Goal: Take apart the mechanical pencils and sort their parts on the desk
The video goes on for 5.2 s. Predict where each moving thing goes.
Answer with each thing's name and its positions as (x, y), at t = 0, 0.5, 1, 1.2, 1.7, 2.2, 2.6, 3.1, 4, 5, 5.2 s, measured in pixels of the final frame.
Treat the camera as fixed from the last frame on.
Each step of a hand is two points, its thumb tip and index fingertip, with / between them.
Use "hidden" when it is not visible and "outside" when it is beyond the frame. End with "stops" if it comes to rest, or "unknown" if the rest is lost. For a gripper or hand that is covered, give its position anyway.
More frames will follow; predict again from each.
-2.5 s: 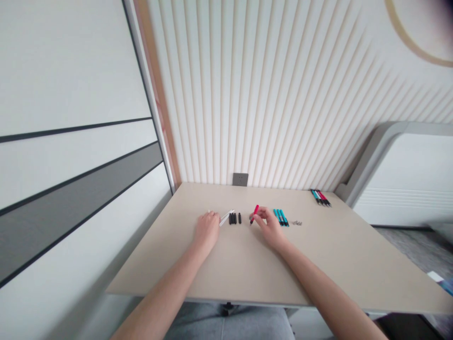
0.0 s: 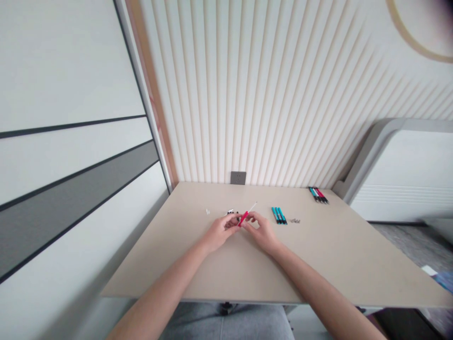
red pencil barrel: (243, 219) (231, 207) (232, 210) (233, 212) (235, 214) (234, 215) (236, 218) (237, 220) (239, 221) (230, 211) (231, 212)
thin white inner tube: (251, 208) (233, 195) (239, 199) (241, 202) (245, 207) (245, 206) (248, 213) (250, 216) (251, 220) (243, 207) (243, 208)
small metal spring: hidden hidden hidden hidden hidden (250, 219) (257, 214) (258, 213) (253, 220) (247, 206) (246, 207)
left hand: (241, 228)/(243, 218) (231, 217)/(232, 213) (229, 219)/(229, 215) (230, 221)/(231, 216) (231, 223)/(233, 219) (230, 223)/(233, 219) (231, 224)/(234, 220) (231, 225)/(235, 222) (233, 226)/(232, 224) (225, 216)/(224, 216) (225, 216)/(224, 216)
right hand: (244, 223)/(243, 219) (273, 210)/(269, 209) (263, 216)/(260, 213) (252, 221)/(248, 217) (251, 225)/(251, 221) (252, 226)/(249, 225) (261, 214)/(258, 216) (262, 213)/(260, 214) (257, 219)/(255, 221) (244, 225)/(243, 219) (237, 227)/(237, 221)

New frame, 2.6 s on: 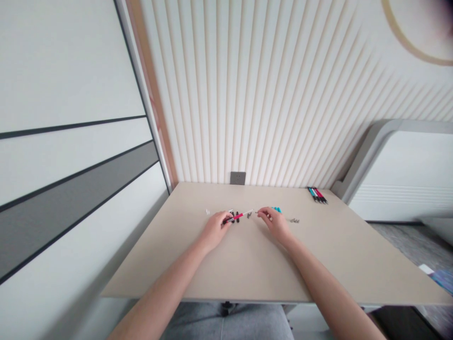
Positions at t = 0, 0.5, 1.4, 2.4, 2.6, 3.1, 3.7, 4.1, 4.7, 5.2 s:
red pencil barrel: (236, 217) (237, 219) (239, 220) (229, 211) (230, 211) (229, 210) (232, 211) (233, 213) (235, 215) (238, 218)
thin white inner tube: (248, 212) (250, 215) (251, 219) (243, 206) (243, 208) (241, 205) (244, 208) (245, 210) (247, 212) hidden
small metal spring: (256, 212) (257, 212) (253, 219) (246, 205) (246, 207) (244, 204) (248, 208) (249, 209) (250, 211) hidden
black pencil grip section: (238, 217) (238, 217) (238, 217) (238, 217) (237, 217) (238, 216) (257, 208) (259, 207) (258, 208) (252, 214)
left hand: (230, 223)/(234, 219) (231, 224)/(235, 221) (233, 225)/(231, 223) (225, 215)/(223, 215) (225, 215)/(223, 215) (224, 215)/(223, 215) (226, 217)/(225, 217) (227, 218)/(226, 218) (229, 219)/(228, 220) (233, 223)/(231, 222)
right hand: (260, 213)/(258, 215) (262, 212)/(260, 213) (257, 218)/(254, 220) (244, 223)/(242, 218) (237, 226)/(237, 220) (245, 220)/(240, 219) (264, 210)/(259, 208) (266, 209)/(261, 207) (264, 209)/(262, 204) (259, 215)/(257, 208)

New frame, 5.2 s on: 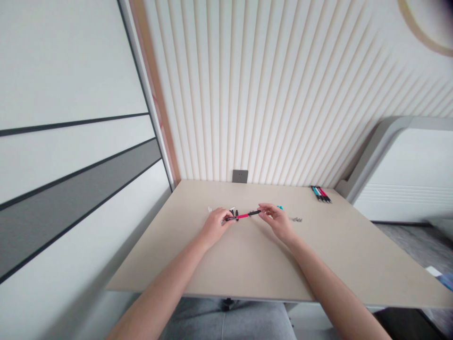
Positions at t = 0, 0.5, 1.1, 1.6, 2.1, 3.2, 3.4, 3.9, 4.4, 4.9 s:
right hand: (260, 214)/(258, 207) (259, 215)/(257, 210) (260, 213)/(259, 227) (260, 213)/(259, 228) (260, 214)/(260, 226) (259, 216)/(257, 215) (259, 217)/(256, 216) (259, 216)/(256, 217) stops

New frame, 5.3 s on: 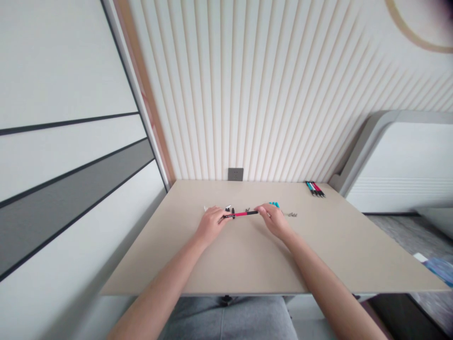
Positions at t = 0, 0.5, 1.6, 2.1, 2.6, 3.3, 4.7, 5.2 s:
silver cone tip: hidden hidden (259, 210) (258, 214) (257, 215) stops
right hand: (260, 207)/(256, 212) (287, 211)/(289, 210) (261, 210)/(260, 210) (258, 214)/(257, 212) (257, 215)/(256, 217) (260, 212)/(261, 226) (259, 216)/(257, 229) (259, 215)/(260, 225)

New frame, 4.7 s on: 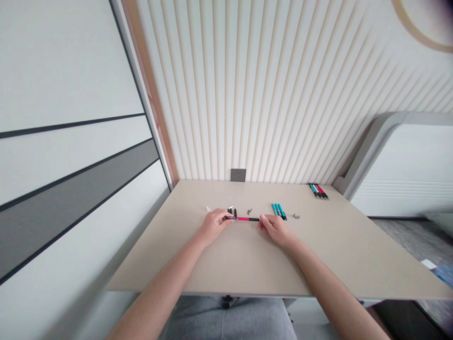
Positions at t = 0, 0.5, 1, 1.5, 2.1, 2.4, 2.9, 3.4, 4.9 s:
red pencil barrel: (241, 218) (241, 218) (241, 218) (240, 216) (240, 215) (236, 211) (234, 206) (238, 218) (238, 222)
black pencil grip section: (254, 219) (254, 217) (254, 217) (253, 216) (253, 217) (247, 216) (240, 224) (238, 237) (237, 240)
silver cone tip: (260, 220) (261, 218) (260, 218) (259, 216) (260, 218) (252, 220) (242, 231) (238, 247) (237, 250)
left hand: (233, 220)/(234, 219) (234, 220)/(233, 219) (233, 219)/(232, 219) (233, 218)/(233, 218) (233, 218)/(232, 216) (230, 210)/(227, 203) (237, 214)/(229, 195) (241, 224)/(239, 204) (242, 225)/(240, 207)
right hand: (261, 216)/(259, 229) (261, 215)/(262, 226) (262, 216)/(261, 222) (260, 218)/(257, 215) (260, 218)/(259, 222) (254, 221)/(253, 223) (241, 235)/(240, 220) (247, 227)/(243, 216) (247, 228)/(242, 221)

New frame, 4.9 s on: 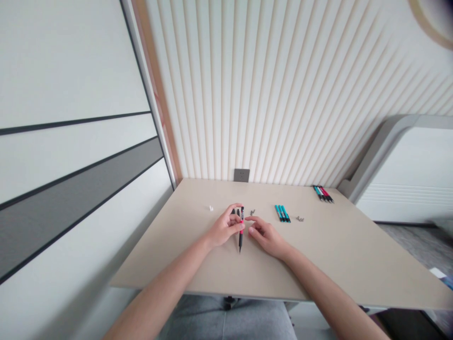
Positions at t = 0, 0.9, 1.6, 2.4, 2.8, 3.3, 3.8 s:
red pencil barrel: (241, 222) (240, 218) (245, 199) (314, 191) stops
black pencil grip section: (241, 241) (240, 236) (253, 213) hidden hidden hidden hidden
left hand: (245, 225)/(244, 207) (244, 221)/(240, 202) (236, 214)/(232, 197) (240, 225)/(246, 224) (243, 227)/(250, 228) (244, 227)/(250, 227) (242, 227)/(251, 223)
right hand: (251, 228)/(246, 222) (250, 229)/(244, 225) (257, 219)/(254, 217) (317, 199)/(318, 202) (320, 196)/(318, 198) (320, 196)/(320, 198) (319, 195)/(322, 196)

